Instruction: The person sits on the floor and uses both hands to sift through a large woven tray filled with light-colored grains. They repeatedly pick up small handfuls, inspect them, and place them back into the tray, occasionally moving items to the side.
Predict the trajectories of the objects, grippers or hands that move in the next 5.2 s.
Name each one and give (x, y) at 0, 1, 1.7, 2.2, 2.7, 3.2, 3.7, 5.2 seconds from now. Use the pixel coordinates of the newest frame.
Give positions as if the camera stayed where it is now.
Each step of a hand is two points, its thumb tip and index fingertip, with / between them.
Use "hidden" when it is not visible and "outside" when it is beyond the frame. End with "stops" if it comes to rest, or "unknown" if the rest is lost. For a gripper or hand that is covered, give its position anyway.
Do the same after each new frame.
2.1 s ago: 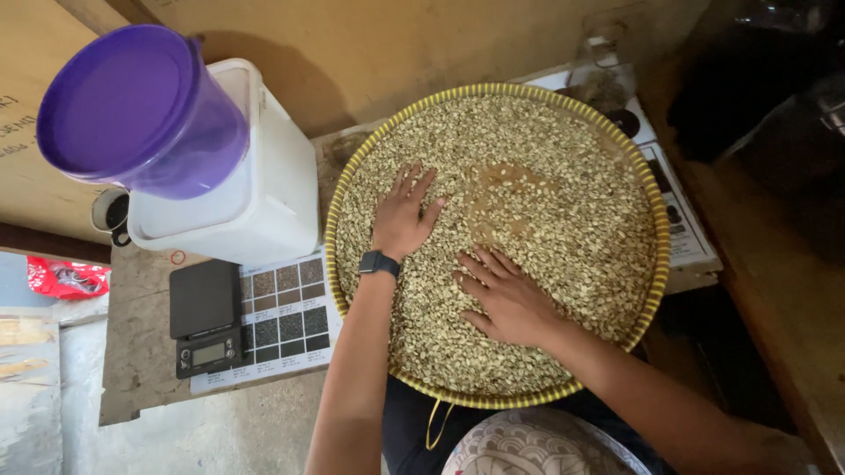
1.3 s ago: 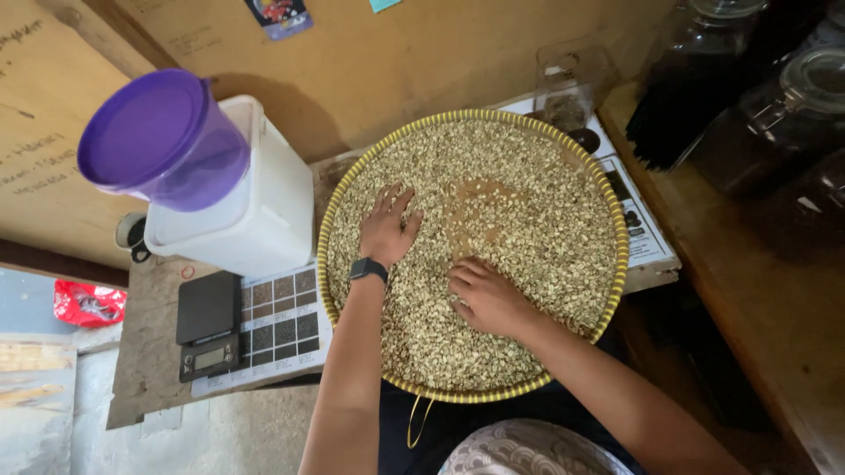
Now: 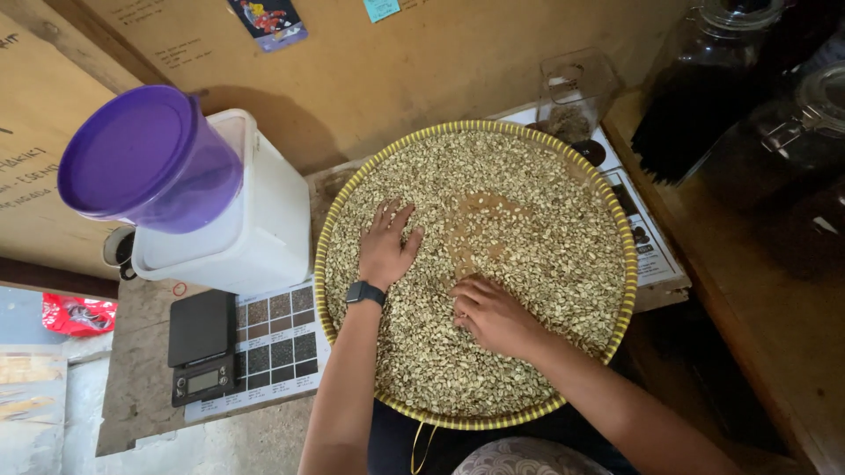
pale green coffee beans: (475, 273) (471, 278) (462, 269) (467, 280) (460, 290) (453, 285) stops
left hand: (419, 226)/(412, 205) (418, 231)/(410, 208) (443, 259)/(447, 248) (383, 261)/(351, 229) (447, 232)/(428, 193) (452, 279)/(470, 256) (410, 268)/(410, 269) (403, 196)/(394, 188)
right hand: (455, 320)/(460, 317) (460, 310)/(457, 312) (464, 288)/(448, 283) (444, 310)/(437, 283) (448, 312)/(441, 303) (466, 299)/(444, 291) (458, 299)/(444, 299) (454, 312)/(444, 305)

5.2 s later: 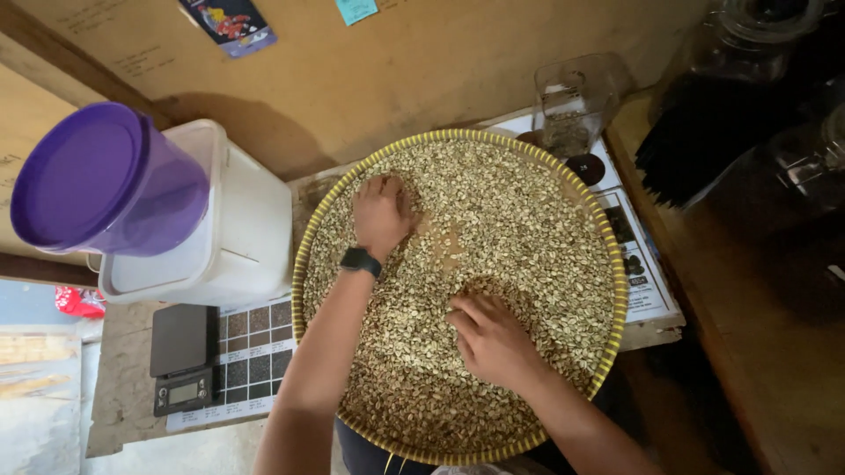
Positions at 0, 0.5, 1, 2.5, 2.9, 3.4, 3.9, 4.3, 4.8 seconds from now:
pale green coffee beans: (459, 294) (460, 293) (459, 282) (437, 304) (451, 299) (461, 299) (452, 302) (448, 305) (455, 303)
left hand: (410, 196)/(400, 187) (516, 234)/(509, 193) (488, 336)/(493, 296) (406, 261)/(403, 231) (392, 260)/(395, 236) (398, 261)/(397, 237) (397, 257)/(396, 234) (388, 252)/(394, 232) (387, 257)/(386, 232)
right hand: (460, 332)/(449, 323) (452, 324)/(453, 310) (481, 292)/(466, 291) (380, 418)/(372, 369) (408, 285)/(411, 246) (481, 238)/(486, 195) (413, 313)/(423, 257) (385, 388)/(368, 333) (409, 262)/(408, 231)

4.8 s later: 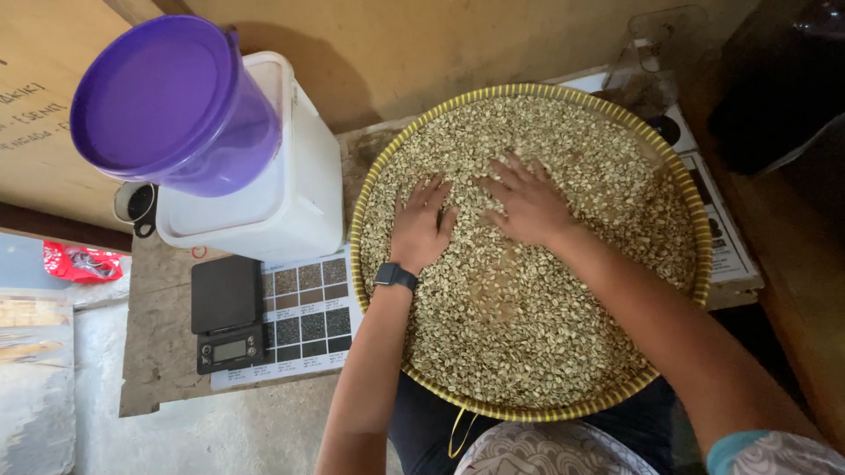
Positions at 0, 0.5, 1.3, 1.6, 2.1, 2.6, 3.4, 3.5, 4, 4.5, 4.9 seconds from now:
pale green coffee beans: (529, 251) (527, 249) (522, 246) (514, 250) (505, 252) (499, 249) (496, 261) (493, 261) (503, 266) (503, 266) (496, 272)
left hand: (453, 206)/(450, 182) (502, 222)/(486, 183) (431, 213)/(401, 172) (490, 184)/(459, 139) (539, 287)/(527, 233) (483, 244)/(469, 245) (409, 175)/(408, 172) (408, 178)/(402, 174) (549, 83)/(541, 83) (550, 82)/(545, 77) (470, 185)/(442, 157)
right hand: (484, 208)/(480, 178) (532, 238)/(529, 228) (535, 229)/(538, 207) (535, 220)/(536, 200) (531, 216)/(536, 193) (525, 220)/(527, 207) (528, 226)/(529, 215) (528, 225)/(529, 216) (533, 226)/(533, 217) (544, 224)/(540, 217) (538, 227)/(539, 217)

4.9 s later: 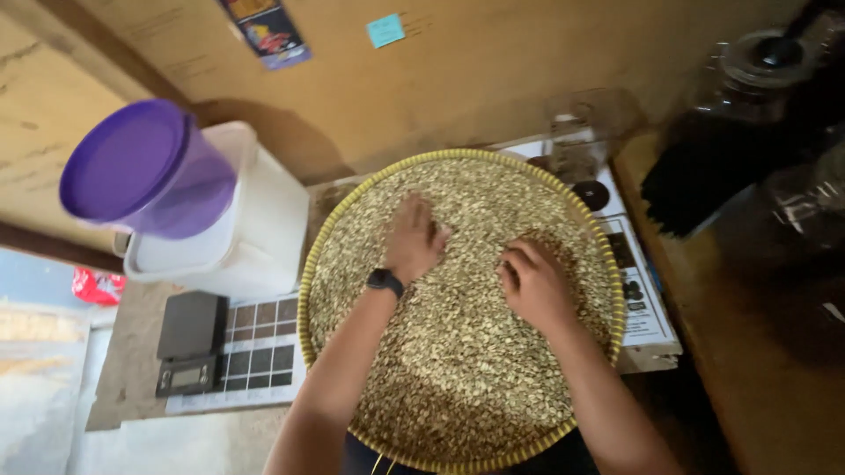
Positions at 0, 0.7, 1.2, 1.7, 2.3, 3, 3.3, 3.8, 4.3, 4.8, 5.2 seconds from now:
pale green coffee beans: (461, 309) (452, 295) (458, 297) (464, 306) (476, 306) (484, 309) (483, 309) (473, 310) (474, 308) stops
left hand: (449, 228)/(426, 202) (462, 300)/(464, 280) (443, 275)/(449, 258) (421, 261)/(413, 246) (423, 258)/(414, 241) (421, 261)/(414, 243) (421, 260)/(414, 243) (422, 261)/(417, 244) (418, 258)/(412, 241) stops
right hand: (502, 269)/(503, 260) (488, 259)/(493, 249) (495, 264)/(496, 257) (506, 274)/(508, 268) (463, 230)/(464, 227) (463, 228)/(463, 225) (456, 221)/(456, 219) (582, 124)/(581, 126) (438, 208)/(435, 204) (410, 216)/(414, 213) (410, 208)/(414, 207)

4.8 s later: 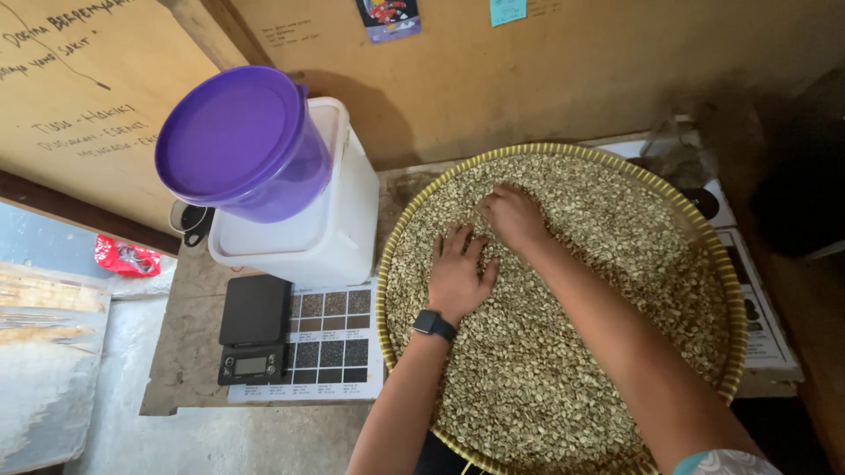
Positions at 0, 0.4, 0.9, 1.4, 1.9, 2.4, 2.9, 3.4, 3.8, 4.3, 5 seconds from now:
left hand: (495, 257)/(488, 238) (493, 258)/(486, 239) (492, 258)/(484, 239) (492, 259)/(485, 240) (491, 257)/(483, 239) (491, 257)/(483, 240) (491, 258)/(484, 240) (488, 260)/(481, 240) (485, 256)/(478, 238) (485, 257)/(479, 239) (471, 255)/(469, 232)
right hand: (483, 212)/(485, 208) (483, 203)/(486, 202) (471, 203)/(472, 200) (469, 205)/(472, 199) (484, 200)/(483, 197) (468, 209)/(471, 201) (565, 189)/(561, 177) (709, 131)/(708, 134) (607, 156)/(610, 146) (481, 220)/(467, 195) (540, 251)/(543, 214)

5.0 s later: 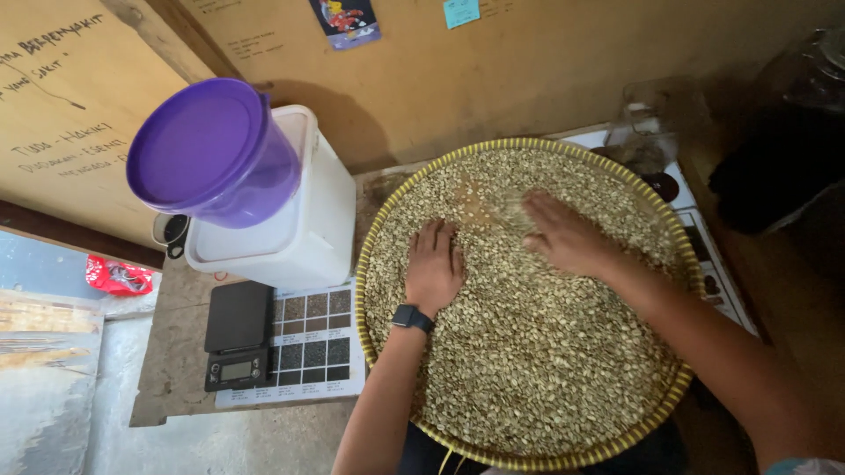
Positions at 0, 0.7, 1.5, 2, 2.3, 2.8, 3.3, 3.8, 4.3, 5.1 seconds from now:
pale green coffee beans: (528, 302) (524, 299) (494, 315) (488, 319) (487, 319) (484, 318) stops
left hand: (455, 246)/(452, 224) (461, 244)/(448, 222) (412, 221)/(413, 218) (411, 221)/(410, 218) (414, 218)/(412, 215) (417, 216)/(415, 215) (417, 220)/(412, 221) (413, 214)/(411, 221) (416, 216)/(409, 217) (418, 214)/(414, 215)
right hand: (521, 237)/(522, 202) (492, 292)/(480, 290) (502, 260)/(506, 253) (501, 258)/(502, 248) stops

